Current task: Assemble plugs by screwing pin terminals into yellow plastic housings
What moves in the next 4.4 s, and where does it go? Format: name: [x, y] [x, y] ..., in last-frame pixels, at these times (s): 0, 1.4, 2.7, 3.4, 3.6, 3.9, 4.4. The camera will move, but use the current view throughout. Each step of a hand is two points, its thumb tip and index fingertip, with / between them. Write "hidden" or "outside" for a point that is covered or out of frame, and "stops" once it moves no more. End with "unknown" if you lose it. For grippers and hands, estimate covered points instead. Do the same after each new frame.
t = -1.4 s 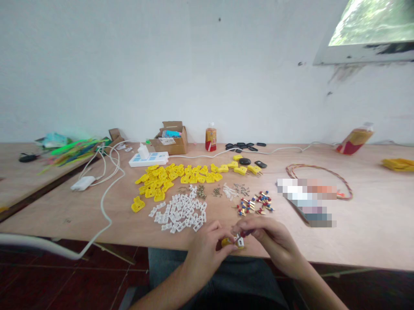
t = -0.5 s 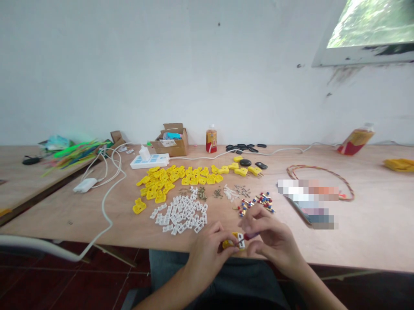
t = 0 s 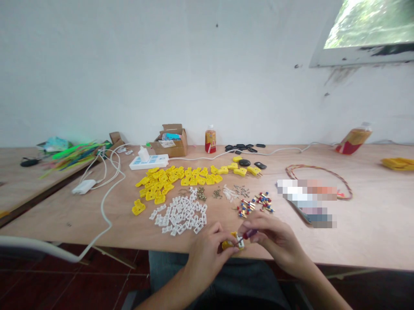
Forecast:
red and purple handled screwdriver: [247, 235] [282, 224] [241, 215] [234, 222] [236, 223] [239, 224] [235, 222]
yellow plastic plug housing: [230, 244] [234, 239] [233, 236] [235, 236] [236, 236] [238, 238] [236, 235]
left hand: [236, 250]/[237, 247] [238, 230]/[234, 232] [228, 235]/[230, 233] [224, 239]/[231, 237] [225, 237]/[234, 235] [229, 240]/[233, 239] [231, 240]/[233, 237]
right hand: [254, 238]/[246, 229] [288, 219]/[287, 210] [243, 217]/[245, 208] [232, 223]/[230, 219] [238, 219]/[231, 219] [238, 229]/[234, 221] [236, 225]/[231, 217]

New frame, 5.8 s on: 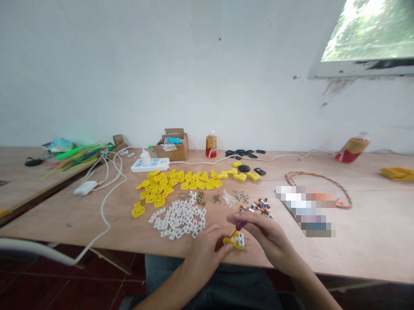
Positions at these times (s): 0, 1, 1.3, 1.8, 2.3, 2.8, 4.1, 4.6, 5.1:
red and purple handled screwdriver: [238, 227] [245, 232] [260, 227] [281, 221] [290, 222] [291, 222] [240, 187] stops
left hand: [230, 246]/[234, 240] [226, 238]/[234, 241] [230, 237]/[238, 237] [223, 203]/[229, 207] [233, 194]/[231, 198] [232, 187]/[231, 189] [235, 185]/[234, 192] [236, 182]/[233, 193] [238, 180]/[231, 193]
right hand: [245, 224]/[232, 216] [244, 228]/[238, 226] [244, 232]/[237, 234] [288, 216]/[288, 213] [295, 218]/[295, 215] [294, 218]/[296, 213] [238, 191]/[237, 188] [237, 189]/[235, 191] [240, 189]/[234, 190]

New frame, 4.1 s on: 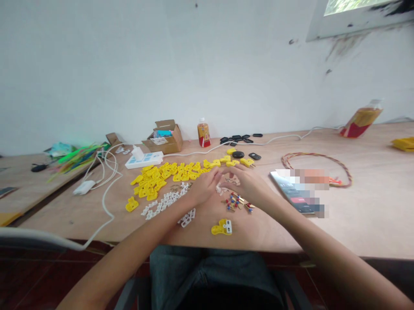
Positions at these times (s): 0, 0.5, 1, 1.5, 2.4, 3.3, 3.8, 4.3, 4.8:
red and purple handled screwdriver: [226, 176] [229, 177] [229, 176] [230, 174] [250, 165] hidden hidden hidden hidden
left hand: [222, 173]/[222, 180] [222, 170]/[221, 182] [223, 169]/[219, 182] [223, 169]/[215, 183] [230, 180]/[233, 180] [227, 234]/[232, 232] [184, 187]/[188, 191] [200, 202]/[203, 198] [225, 244]/[227, 222]
right hand: [224, 180]/[223, 177] [226, 178]/[223, 180] [229, 177]/[223, 179] [228, 175]/[225, 178] [243, 163]/[238, 162] [233, 235]/[226, 225] [232, 233]/[227, 224] [232, 234]/[226, 223] [236, 233]/[223, 224]

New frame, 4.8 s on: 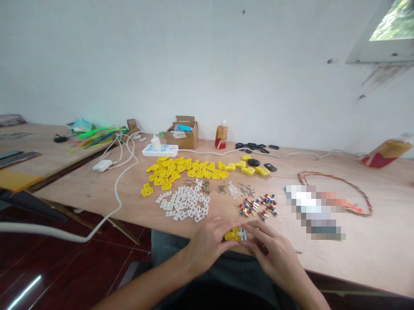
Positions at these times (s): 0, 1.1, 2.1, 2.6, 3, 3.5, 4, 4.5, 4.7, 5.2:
red and purple handled screwdriver: hidden [257, 236] [267, 233] [255, 236] [271, 233] [251, 226] [251, 231] [253, 254] [248, 248] [242, 246]
yellow plastic plug housing: [234, 234] [141, 204] [147, 193] stops
white plastic pin holder: [243, 234] [242, 229] [239, 232] [235, 230] [238, 236] stops
left hand: [237, 246]/[242, 225] [133, 202]/[140, 202] [240, 242]/[248, 217] [240, 240]/[241, 213] [244, 250]/[244, 234] [243, 252]/[241, 235] [242, 248]/[241, 237] [240, 246]/[241, 233] stops
right hand: [249, 237]/[237, 226] [245, 237]/[241, 222] [256, 233]/[248, 224] [248, 236]/[238, 225] [286, 232]/[280, 228] [257, 223]/[254, 223] [257, 235]/[256, 232] [249, 271]/[249, 270] [258, 269]/[252, 267] [257, 272]/[239, 267]

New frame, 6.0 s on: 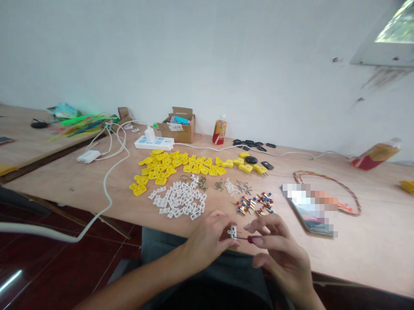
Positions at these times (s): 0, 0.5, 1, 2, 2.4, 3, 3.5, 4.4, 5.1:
red and purple handled screwdriver: [251, 239] [253, 242] [251, 241] [254, 239] [266, 222] [264, 226] [264, 227] hidden hidden
left hand: [237, 247]/[237, 229] [236, 246]/[238, 226] [235, 245]/[239, 227] [236, 246]/[238, 229] [232, 242]/[235, 223] [233, 234]/[239, 214] [223, 223]/[233, 215] [236, 233]/[242, 228] [231, 234]/[242, 236]
right hand: [260, 251]/[256, 246] [265, 249]/[259, 255] [263, 253]/[251, 246] [267, 243]/[257, 244] [278, 227]/[282, 233] [271, 233]/[277, 239] [273, 232]/[268, 234] [241, 236]/[234, 237] [237, 238]/[230, 236]

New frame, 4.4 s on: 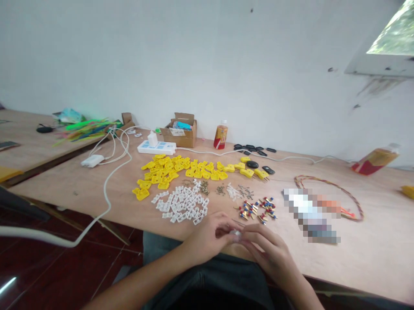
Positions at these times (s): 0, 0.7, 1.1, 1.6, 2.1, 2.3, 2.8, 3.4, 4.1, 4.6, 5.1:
red and purple handled screwdriver: hidden hidden hidden hidden hidden hidden hidden [258, 233] [259, 232] [269, 231] [269, 231]
white plastic pin holder: [237, 234] [236, 242] [236, 243] [237, 243] [236, 234] [236, 236] [209, 221] [149, 209] stops
white plastic pin holder: [237, 238] hidden hidden hidden [235, 238] [236, 239] [223, 235] [210, 210] hidden hidden hidden
metal pin terminal: hidden hidden hidden hidden hidden hidden hidden hidden [219, 221] [232, 242] [233, 245]
left hand: [240, 238]/[246, 233] [235, 239]/[246, 241] [235, 240]/[247, 243] [232, 241]/[244, 246] [232, 232]/[239, 237] [231, 230]/[238, 230] [211, 213]/[211, 213] [150, 210]/[149, 209] [216, 227]/[223, 205] [233, 244]/[240, 235] [233, 248]/[241, 241]
right hand: [245, 241]/[238, 242] [240, 243]/[234, 241] [238, 244]/[236, 244] [238, 241]/[241, 247] [239, 239]/[243, 245] [238, 239]/[232, 230] [225, 234]/[221, 235] [220, 215]/[207, 210] [262, 240]/[257, 227] [236, 237]/[233, 238] [234, 241]/[234, 240]

